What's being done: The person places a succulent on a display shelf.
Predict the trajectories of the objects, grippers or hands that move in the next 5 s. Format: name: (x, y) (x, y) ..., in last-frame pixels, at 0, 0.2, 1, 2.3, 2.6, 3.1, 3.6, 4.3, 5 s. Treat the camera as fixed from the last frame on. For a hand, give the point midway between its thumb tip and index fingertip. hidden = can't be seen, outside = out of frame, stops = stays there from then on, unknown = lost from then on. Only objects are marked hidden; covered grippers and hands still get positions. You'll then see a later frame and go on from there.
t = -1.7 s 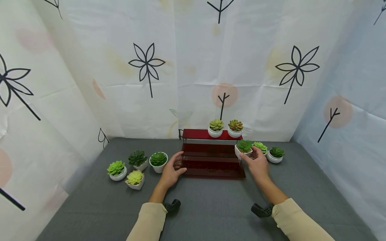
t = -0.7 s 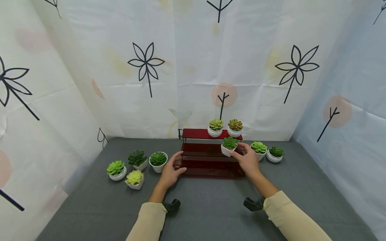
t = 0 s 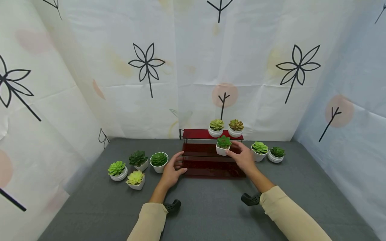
right hand: (228, 147) (227, 147) (222, 146) (234, 149) (247, 151) (258, 156) (266, 158) (279, 160) (281, 158)

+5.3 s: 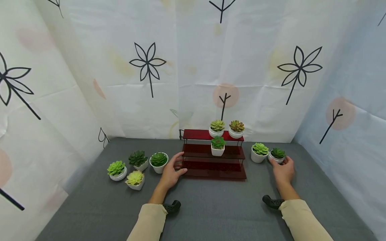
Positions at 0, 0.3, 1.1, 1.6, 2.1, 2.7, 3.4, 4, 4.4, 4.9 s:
dark green succulent in ribbed round pot: (277, 156) (277, 155) (275, 156) (275, 156) (274, 159) (272, 165) (263, 160) (254, 155) (249, 152) (245, 150)
right hand: (281, 159) (280, 157) (279, 159) (277, 156) (276, 160) (274, 166) (265, 160) (255, 155) (251, 152) (247, 151)

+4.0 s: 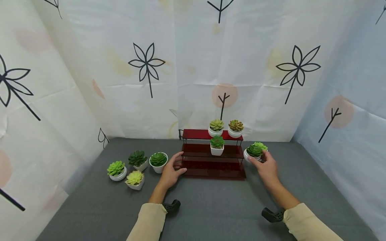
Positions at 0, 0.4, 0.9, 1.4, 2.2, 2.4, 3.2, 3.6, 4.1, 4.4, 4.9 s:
dark green succulent in ribbed round pot: (253, 154) (248, 152) (244, 150) (240, 148) (238, 148) stops
right hand: (254, 154) (250, 152) (246, 150) (243, 149) (240, 149) (240, 149) (240, 149) (250, 152) (261, 155) (263, 155) (264, 155)

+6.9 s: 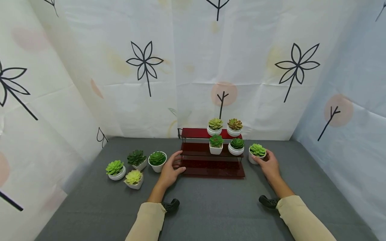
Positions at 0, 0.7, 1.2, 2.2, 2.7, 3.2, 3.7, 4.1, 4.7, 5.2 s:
light green succulent in tall round pot: (257, 154) (255, 160) (254, 163) (243, 166) (238, 165) stops
right hand: (259, 154) (258, 160) (257, 163) (245, 166) (240, 166) stops

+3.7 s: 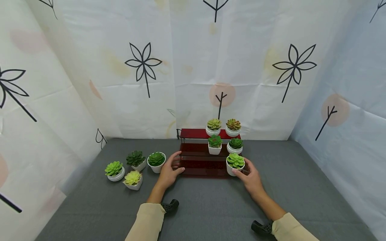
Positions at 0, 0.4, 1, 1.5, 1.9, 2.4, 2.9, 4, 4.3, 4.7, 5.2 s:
left hand: (181, 161) (181, 161) (181, 161) (182, 160) (181, 160) (180, 160) (179, 166) (157, 183) (149, 181) (138, 179) (133, 178)

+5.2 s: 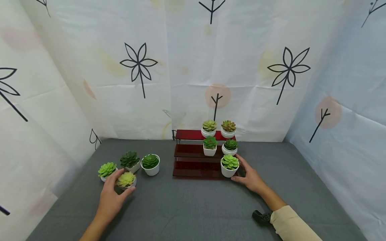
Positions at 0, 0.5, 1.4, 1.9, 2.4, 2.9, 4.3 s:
pale yellow succulent in white pot: (127, 181) (127, 182) (128, 181) (133, 179) (143, 174) (149, 163) (170, 139)
left hand: (127, 179) (124, 178) (125, 184) (130, 181) (139, 176) (147, 165) (167, 139)

